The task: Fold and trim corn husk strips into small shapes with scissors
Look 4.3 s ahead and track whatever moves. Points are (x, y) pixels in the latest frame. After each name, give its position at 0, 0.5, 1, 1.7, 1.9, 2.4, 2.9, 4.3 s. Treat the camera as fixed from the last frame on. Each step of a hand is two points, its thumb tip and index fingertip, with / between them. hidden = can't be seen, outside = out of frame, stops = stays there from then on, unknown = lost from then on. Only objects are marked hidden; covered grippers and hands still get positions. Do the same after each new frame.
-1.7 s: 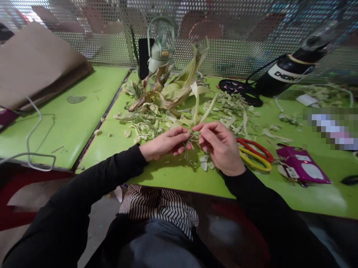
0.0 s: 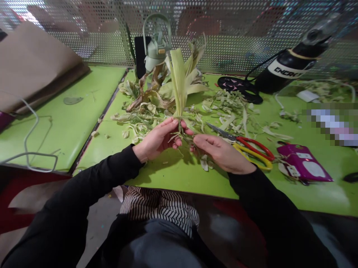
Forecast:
pale green corn husk strip bundle: (180, 104) (173, 101) (196, 125) (195, 127) (196, 128) (193, 130) (187, 136) (189, 125)
left hand: (180, 121)/(183, 127) (172, 116)/(178, 120) (185, 134)/(186, 141) (183, 136)/(179, 144) (180, 139)/(179, 142) (188, 135)/(186, 138) (186, 141)/(185, 144) (188, 144)/(185, 141)
right hand: (190, 139)/(191, 151) (200, 133)/(198, 147) (220, 123)/(217, 143) (186, 135)/(185, 135) (183, 143)/(185, 140) (193, 138)/(193, 139) (197, 131)/(195, 133) (188, 142)/(189, 143)

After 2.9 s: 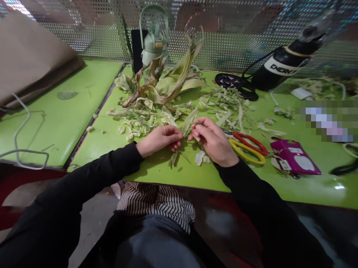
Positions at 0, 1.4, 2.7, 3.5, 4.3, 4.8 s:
pale green corn husk strip bundle: (184, 131) (186, 120) (187, 126) (187, 129) stops
left hand: (183, 136)/(182, 139) (185, 139)/(182, 135) (177, 125)/(174, 125) (183, 126)/(180, 131) (185, 130)/(181, 138) (190, 139)/(186, 144)
right hand: (194, 125)/(192, 127) (185, 137)/(186, 138) (191, 139)/(191, 142) (192, 133)/(197, 128) (186, 136)/(190, 143) (185, 136)/(187, 138)

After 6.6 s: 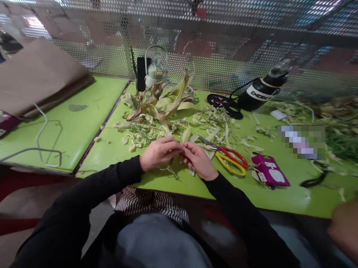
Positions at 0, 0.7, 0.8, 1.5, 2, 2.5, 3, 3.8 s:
pale green corn husk strip bundle: (185, 138) (177, 142) (178, 141) (187, 155) (186, 148) (184, 144) (189, 124) (202, 67)
scissors with red and yellow handles: (222, 153) (222, 153) (222, 153) (222, 153) (219, 151) (220, 151) (223, 150) (209, 143)
left hand: (180, 150)/(182, 150) (168, 129)/(165, 132) (169, 132)/(165, 133) (191, 151)/(192, 151) (178, 143)/(178, 141) (173, 155)/(174, 154) (176, 130)/(173, 135) (175, 83)/(177, 88)
right hand: (179, 146)/(178, 149) (184, 150)/(185, 154) (186, 147)/(186, 152) (171, 137)/(172, 140) (226, 163)/(220, 156) (222, 158)/(221, 152) (231, 157)/(232, 153) (220, 154)/(202, 153)

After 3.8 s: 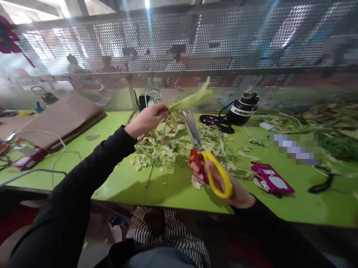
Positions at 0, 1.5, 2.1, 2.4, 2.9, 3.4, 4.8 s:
pale green corn husk strip bundle: (183, 103) (152, 113) (155, 116) (151, 116) (167, 115) (173, 117) (171, 124)
scissors with red and yellow handles: (202, 156) (188, 169) (198, 160) (197, 161) (190, 176) (193, 170) (196, 174)
left hand: (167, 114)/(169, 117) (156, 115)/(160, 113) (160, 119)/(159, 117) (158, 115)/(162, 120) (169, 127)/(170, 127) (176, 128)/(174, 133) (175, 136)/(174, 138)
right hand: (204, 161)/(195, 163) (188, 172)/(184, 175) (198, 164)/(191, 166) (197, 165)/(189, 167) (193, 182)/(186, 185) (191, 174)/(189, 178) (198, 179)/(200, 174)

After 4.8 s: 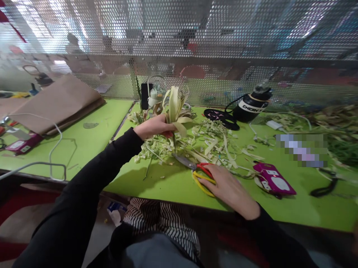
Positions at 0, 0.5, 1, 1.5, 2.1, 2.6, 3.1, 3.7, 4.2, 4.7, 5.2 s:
pale green corn husk strip bundle: (174, 115) (185, 130) (187, 134) (180, 136) (181, 139) (180, 134) (188, 138) (194, 139) (199, 150) (189, 136) (189, 137)
left hand: (178, 128)/(177, 130) (186, 140)/(185, 140) (181, 143)/(178, 144) (180, 141)/(182, 139) (184, 144)/(182, 142) (182, 140)/(178, 138) (186, 152)/(182, 149) (190, 156)/(187, 163) (194, 164)/(191, 169) (187, 150)/(188, 153) (187, 150)/(187, 154)
right hand: (198, 174)/(200, 169) (183, 135)/(182, 131) (187, 134)/(191, 141) (190, 132)/(192, 142) (180, 144)/(181, 138) (181, 144)/(183, 135) unknown

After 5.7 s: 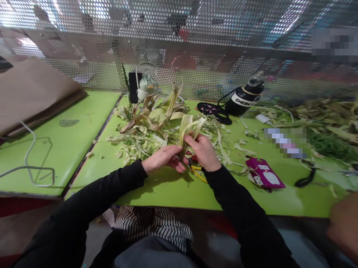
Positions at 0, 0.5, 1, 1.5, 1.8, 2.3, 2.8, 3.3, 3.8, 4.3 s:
pale green corn husk strip bundle: (186, 136) (188, 137) (191, 138) (186, 136) (183, 132) (179, 135) (183, 140) (183, 138) (182, 139) (171, 137)
left hand: (185, 146)/(185, 156) (179, 142)/(185, 149) (180, 141)/(188, 144) (180, 143)/(182, 147) (175, 139)/(181, 143) (172, 137)/(173, 141) (176, 136)/(176, 132) (179, 141)/(179, 139) (181, 147)/(185, 146) (172, 137)/(174, 133)
right hand: (182, 134)/(184, 142) (188, 128)/(191, 135) (195, 126)/(196, 132) (188, 130)/(190, 135) (186, 130)/(188, 135) (183, 134)/(189, 134) (184, 140)/(186, 141) (186, 131)/(190, 135) (183, 131)/(189, 133) (169, 160)/(156, 160)

